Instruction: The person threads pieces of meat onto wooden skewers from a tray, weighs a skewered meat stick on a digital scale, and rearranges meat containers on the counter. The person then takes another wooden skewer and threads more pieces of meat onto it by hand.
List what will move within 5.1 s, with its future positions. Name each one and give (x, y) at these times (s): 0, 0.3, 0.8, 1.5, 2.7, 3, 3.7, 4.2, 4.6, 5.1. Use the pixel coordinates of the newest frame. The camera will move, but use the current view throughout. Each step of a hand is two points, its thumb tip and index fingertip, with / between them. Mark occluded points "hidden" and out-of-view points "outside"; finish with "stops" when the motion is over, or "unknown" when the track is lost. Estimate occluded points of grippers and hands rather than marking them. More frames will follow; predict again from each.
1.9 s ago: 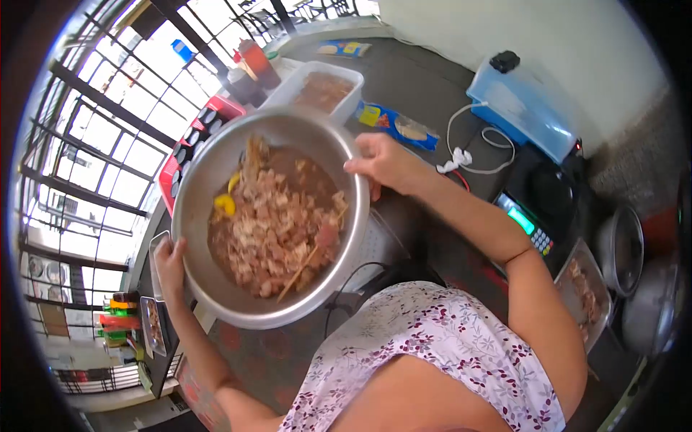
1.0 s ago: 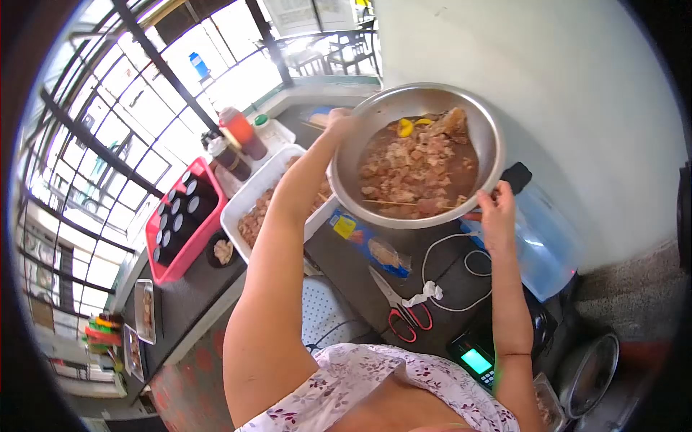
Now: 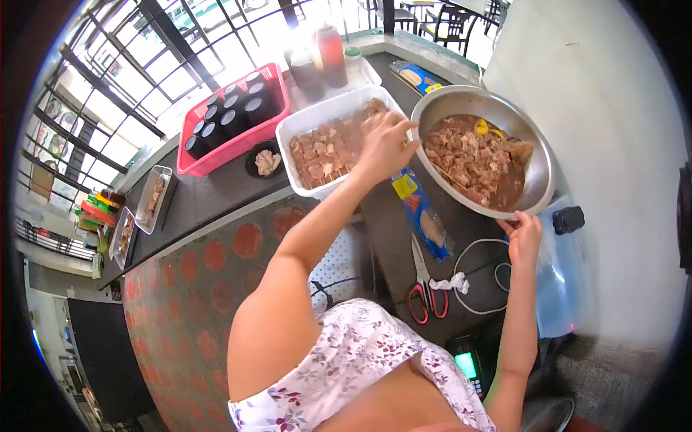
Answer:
white perforated plastic stool: (337, 268) (337, 268) (337, 268) (324, 276) (348, 320) (349, 328) (349, 271) (364, 282) (351, 300) (351, 300)
rectangular steel tray of meat portions: hidden hidden hidden outside (466, 428) (467, 428) outside outside stops
left hand: (416, 143)/(415, 122) (350, 178)/(353, 168) (341, 201)/(341, 184) (362, 285)/(366, 277) (390, 334)/(391, 326) (382, 310)/(383, 299) (364, 269)/(367, 266) (372, 276)/(375, 273) (402, 257)/(410, 250) (420, 231)/(423, 227)
right hand: (517, 209)/(521, 203) (501, 210)/(503, 203) (509, 237)/(514, 232) outside outside outside outside outside (458, 293)/(461, 290) (451, 251)/(450, 246)

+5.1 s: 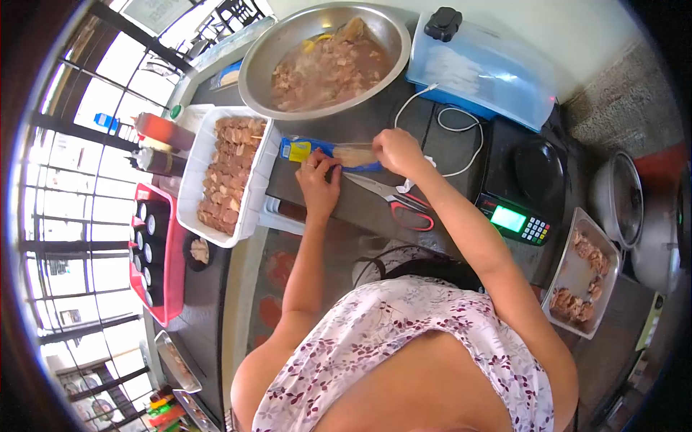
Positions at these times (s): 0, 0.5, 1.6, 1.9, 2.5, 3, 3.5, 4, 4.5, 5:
wooden skewer: (359, 145) (355, 146) (561, 318) (571, 359) (566, 298) (575, 306) (558, 339) (578, 358) (561, 373) (558, 358)
left hand: (339, 164)/(337, 159) (340, 167)/(339, 162) (543, 297)/(546, 295) (554, 314)/(571, 308) (345, 253)/(343, 245) (329, 38)/(331, 33) (332, 28)/(331, 24) (532, 192)/(532, 184) (586, 253)/(588, 250) (576, 243)/(579, 240)
right hand: (381, 149)/(377, 148) (374, 145)/(378, 141) (555, 312)/(561, 305) (579, 363)/(581, 354) (566, 301)/(567, 280) (562, 316)/(568, 302) (543, 346)/(552, 333) (562, 365)/(574, 354) (546, 381)/(556, 374) (546, 369)/(555, 360)

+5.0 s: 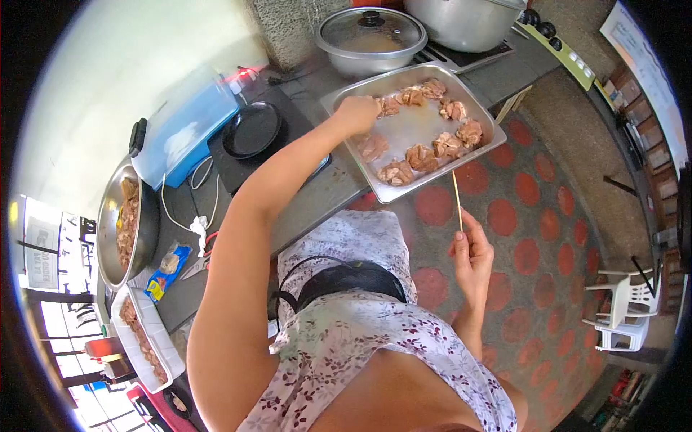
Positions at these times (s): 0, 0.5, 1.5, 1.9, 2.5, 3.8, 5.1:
wooden skewer: (457, 203) (421, 163) (414, 145) (403, 137) (393, 134) (392, 133) (376, 101)
flat pink piece of meat: (365, 112) (382, 101) (370, 98) (384, 100) (382, 105) (379, 114) (381, 105)
left hand: (365, 115)/(366, 109) (383, 97)/(385, 90) (383, 110)/(386, 98) (387, 95)/(393, 88) (384, 93)/(389, 87) (379, 92)/(396, 106) (374, 84)/(386, 92)
right hand: (459, 228)/(459, 208) (429, 192)/(426, 168) (425, 171)/(422, 150) (419, 171)/(415, 143) (406, 171)/(401, 140) (403, 169)/(397, 140) (403, 134)/(394, 136)

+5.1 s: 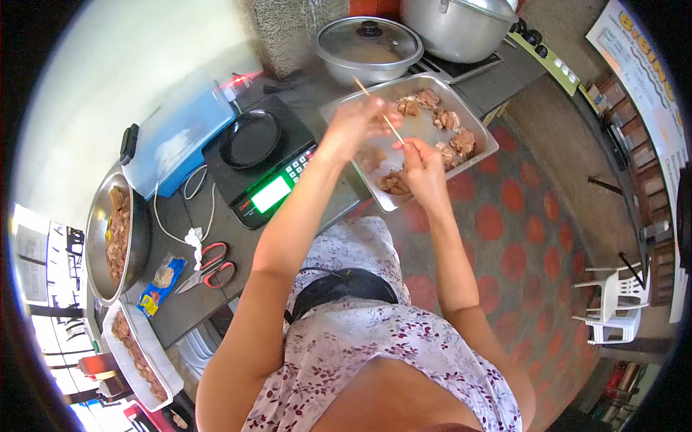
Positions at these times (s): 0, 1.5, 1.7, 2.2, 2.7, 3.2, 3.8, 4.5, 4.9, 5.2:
wooden skewer: (381, 112) (414, 122) (409, 124) (403, 128) (398, 136) (396, 140) (396, 138) (396, 136) stops
flat pink piece of meat: (385, 117) (428, 150) (424, 152) (420, 157) (421, 166) (418, 170) (417, 169) (415, 166) (415, 163) (413, 160)
small fatty piece of meat: hidden (355, 119) (360, 108) (367, 103) (371, 95) (370, 97) (371, 94) (373, 96) (378, 99) (380, 99)
left hand: (380, 96)/(389, 104) (361, 113)/(356, 102) (367, 106)/(355, 103) (376, 99)/(374, 95) (374, 90)/(378, 90) (371, 90)/(366, 85) (376, 91)/(365, 83) (378, 96)/(368, 84) (387, 98)/(386, 94) (366, 87)/(390, 110)
right hand: (406, 145)/(397, 147) (436, 163)/(426, 165) (431, 163)/(422, 165) (427, 168)/(424, 174) (427, 178)/(428, 184) (423, 183)/(422, 186) (423, 181)/(420, 182) (421, 177)/(417, 175) (421, 175)/(416, 177) (421, 171)/(416, 172)

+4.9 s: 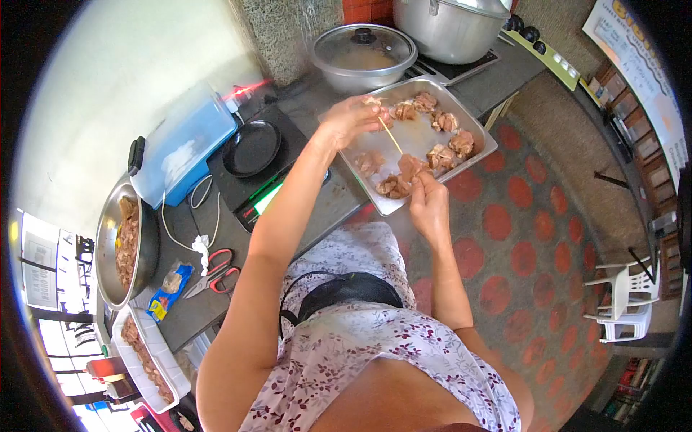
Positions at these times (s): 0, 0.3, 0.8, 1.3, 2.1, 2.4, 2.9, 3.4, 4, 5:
wooden skewer: (393, 138) (392, 135) (390, 137) (383, 136) (386, 120) (387, 119) (388, 117) (385, 115) (377, 113) (375, 99)
flat pink piece of meat: (410, 165) (408, 163) (404, 166) (399, 165) (388, 121) (387, 119) hidden hidden (388, 126) (387, 115)
small fatty piece of meat: (372, 105) (372, 105) (374, 107) (368, 105) (375, 91) (377, 93) (374, 90) (376, 90) (367, 90) (375, 96)
left hand: (380, 104)/(380, 99) (360, 94)/(385, 114) (371, 91)/(382, 99) (366, 89)/(378, 99) (371, 74)/(384, 86) (374, 78)/(389, 90) (379, 84)/(391, 88) (369, 70)/(387, 79) (360, 70)/(376, 80) (372, 79)/(390, 90)
right hand: (416, 177)/(412, 179) (415, 173)/(411, 174) (409, 178)/(406, 178) (408, 174)/(404, 184) (382, 110)/(375, 116) (383, 108)/(374, 112) (382, 107)/(375, 113) (380, 114)/(374, 122) (402, 109)/(386, 118) (398, 125)/(385, 135)

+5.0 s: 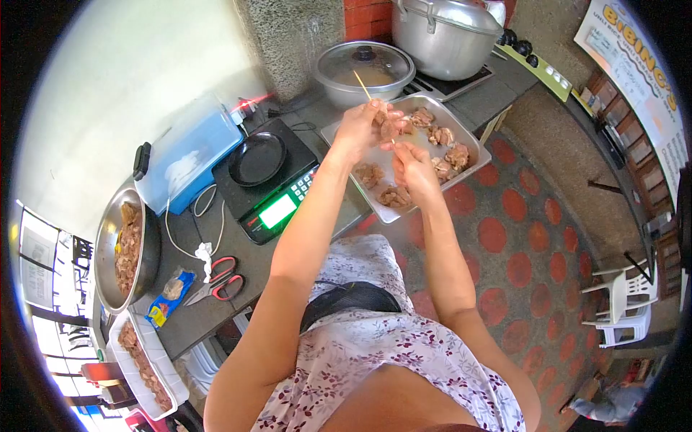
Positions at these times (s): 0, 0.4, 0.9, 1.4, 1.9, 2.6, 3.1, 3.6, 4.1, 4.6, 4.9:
wooden skewer: (377, 113) (380, 107) (383, 108) (379, 116) (381, 114) (389, 121) (384, 132) (391, 121) (352, 99) (336, 101) (342, 100)
flat pink piece of meat: (388, 129) (385, 118) (389, 122) (390, 133) (391, 131) (395, 137) (391, 139) (396, 140) (370, 125) (343, 111) (349, 111)
small fatty piece of meat: (377, 111) (377, 102) (381, 104) (376, 110) (378, 109) (386, 119) (383, 119) (388, 116) (352, 100) (332, 96) (339, 97)
left hand: (375, 95)/(391, 106) (395, 112)/(405, 118) (398, 119)/(409, 129) (383, 106)/(393, 114) (387, 109)/(398, 114) (380, 108)/(400, 118) (389, 120)/(397, 114) (399, 127)/(400, 113) (372, 108)/(379, 111) (350, 101)/(358, 98) (355, 105)/(363, 101)
right hand: (398, 138)/(387, 148) (396, 143)/(386, 147) (400, 140)/(389, 145) (396, 144)/(386, 148) (399, 144)/(388, 146) (395, 158)/(387, 156) (398, 156)/(389, 159) (400, 156)/(393, 159) (375, 138)/(368, 141) (550, 222)/(556, 215) (506, 295)/(509, 294)

